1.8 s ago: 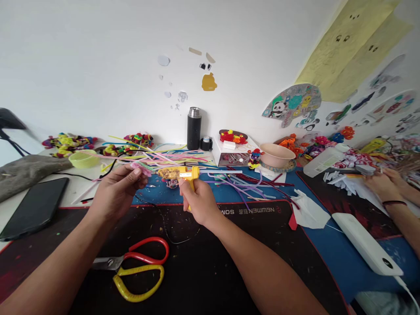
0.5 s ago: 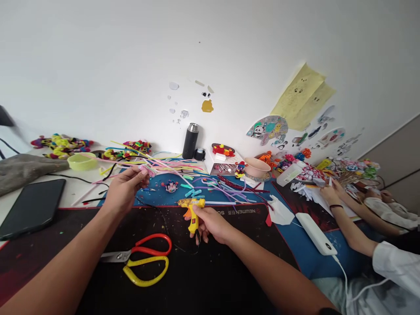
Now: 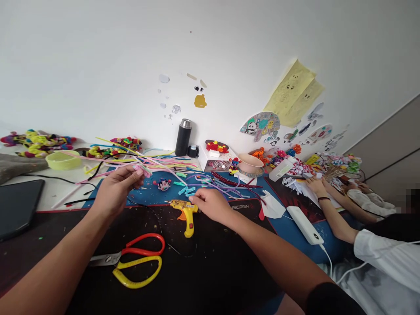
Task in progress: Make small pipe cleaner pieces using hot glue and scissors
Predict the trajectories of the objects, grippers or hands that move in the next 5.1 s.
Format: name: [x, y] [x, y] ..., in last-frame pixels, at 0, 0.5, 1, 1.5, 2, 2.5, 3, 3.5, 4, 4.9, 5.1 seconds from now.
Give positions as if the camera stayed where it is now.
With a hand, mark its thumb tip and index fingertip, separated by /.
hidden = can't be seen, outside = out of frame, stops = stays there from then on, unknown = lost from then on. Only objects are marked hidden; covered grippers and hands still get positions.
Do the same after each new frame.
small pink pipe cleaner piece: [142, 170] [149, 174] [153, 175] [156, 179] [163, 183] [165, 184] [165, 184] [165, 185] [163, 184] [159, 182] [160, 182]
short teal pipe cleaner piece: hidden hidden [173, 185] [166, 181] [169, 185] [169, 185] [168, 185] [168, 185] [167, 187] [162, 183] [162, 182]
left hand: [145, 172]/[141, 174] [153, 175]/[147, 178] [157, 177]/[150, 180] [161, 180]/[157, 182] [169, 185]/[164, 187] [172, 188]/[165, 188] [173, 188]/[166, 187] [174, 189]/[165, 188] [169, 188]/[163, 188] [166, 185]/[157, 186] [167, 185]/[157, 185]
right hand: [189, 199]/[196, 206] [184, 191]/[181, 191] [175, 186]/[175, 187] [166, 179]/[166, 181] [171, 184]/[171, 186] [171, 186]/[171, 186] [169, 186]/[170, 188] [168, 188]/[170, 190] [173, 183]/[172, 184] [192, 188]/[192, 192] [193, 191]/[193, 194]

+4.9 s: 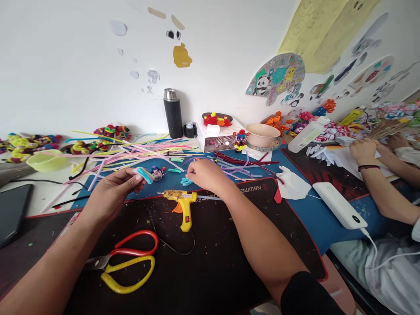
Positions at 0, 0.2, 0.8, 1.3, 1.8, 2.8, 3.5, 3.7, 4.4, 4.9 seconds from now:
small pink pipe cleaner piece: [140, 175] [140, 175] [139, 174] [140, 175] [148, 178] [151, 179] [151, 179] [147, 177] stops
short teal pipe cleaner piece: [144, 175] [144, 175] [143, 174] [144, 175] [152, 179] [155, 181] [155, 180] [151, 178] [153, 180] [154, 183]
short teal pipe cleaner piece: [186, 180] [186, 180] [186, 180] [178, 182] [160, 171] [158, 179] [158, 178] [154, 175] [156, 178] [156, 182]
left hand: [147, 178]/[140, 179] [147, 178]/[140, 178] [143, 176]/[139, 177] [144, 177]/[140, 178] [153, 180]/[149, 179] [156, 183]/[155, 180] [158, 182]/[155, 180] [155, 181]/[153, 179] [152, 179]/[157, 175] [156, 176]/[150, 181]
right hand: [188, 175]/[189, 179] [190, 178]/[191, 182] [195, 177]/[192, 181] [187, 182]/[186, 184] [162, 175]/[165, 176] [160, 178]/[162, 180] [159, 175]/[161, 178] [154, 177]/[160, 175] [150, 185]/[158, 186] [148, 187]/[155, 183]

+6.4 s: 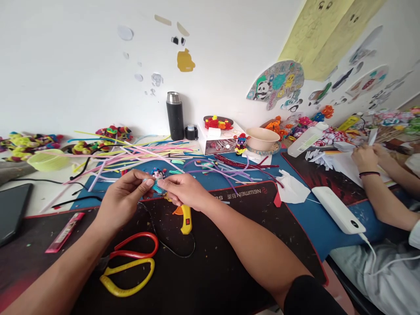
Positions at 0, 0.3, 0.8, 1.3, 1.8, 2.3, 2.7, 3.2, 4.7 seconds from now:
short teal pipe cleaner piece: [157, 186] [157, 187] [156, 182] [155, 185] [153, 186] [153, 183] [154, 183] [153, 180] [150, 179]
short teal pipe cleaner piece: [159, 186] [159, 186] [159, 180] [157, 183] [155, 184] [156, 180] [156, 181] [155, 178] [154, 177]
left hand: [158, 179]/[152, 183] [158, 181]/[153, 183] [153, 176]/[147, 180] [154, 179]/[147, 182] [152, 182]/[145, 185] [153, 180]/[144, 183] [153, 182]/[145, 185] [150, 178]/[151, 179] [149, 179]/[148, 178]
right hand: [152, 182]/[160, 192] [153, 180]/[165, 196] [152, 189]/[155, 180] [154, 185]/[159, 192] [151, 184]/[158, 196] [151, 184]/[156, 192] [150, 184]/[159, 193] [155, 178]/[162, 191] [148, 187]/[156, 185]

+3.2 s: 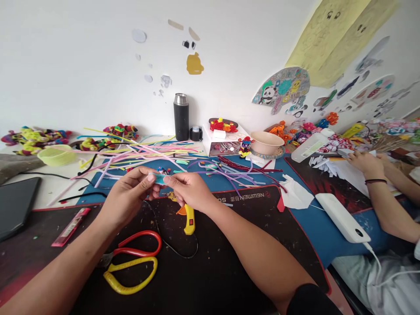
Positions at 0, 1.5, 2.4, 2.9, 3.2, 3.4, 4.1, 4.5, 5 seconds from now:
right hand: [162, 177]/[167, 190] [155, 186]/[161, 184] [155, 184]/[159, 187] [158, 180]/[164, 194] [158, 179]/[162, 192] [156, 182]/[159, 190] [159, 179]/[168, 192] [159, 178]/[166, 193] [159, 179]/[163, 190]

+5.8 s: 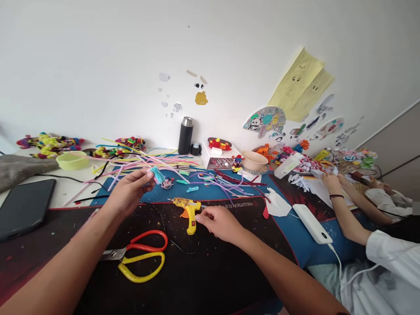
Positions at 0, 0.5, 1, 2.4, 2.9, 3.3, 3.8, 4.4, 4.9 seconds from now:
yellow hot glue gun: [189, 209] [189, 209] [192, 200] [188, 210] [188, 210] [191, 201] [190, 184] [193, 173] [188, 176]
right hand: [195, 216]/[200, 226] [182, 216]/[197, 221] [190, 201]/[195, 211] [187, 219]/[197, 215] [187, 216]/[196, 219] [191, 201]/[192, 208] [192, 186]/[188, 193] [188, 170]/[180, 182] [183, 175]/[179, 191]

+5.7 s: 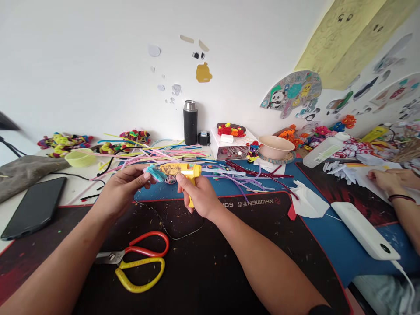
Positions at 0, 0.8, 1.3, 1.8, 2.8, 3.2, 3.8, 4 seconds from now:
small pink pipe cleaner piece: [148, 172] [147, 170] [146, 170] [147, 171] [143, 170] stops
short teal pipe cleaner piece: [155, 174] [153, 172] [152, 172] [153, 173] [150, 171] stops
short teal pipe cleaner piece: [158, 172] [156, 170] [155, 170] [156, 171] [152, 169] stops
left hand: [154, 176]/[153, 173] [151, 174]/[151, 172] [150, 174]/[150, 171] [152, 175]/[151, 172] [148, 173]/[148, 171] [147, 172]/[147, 170] stops

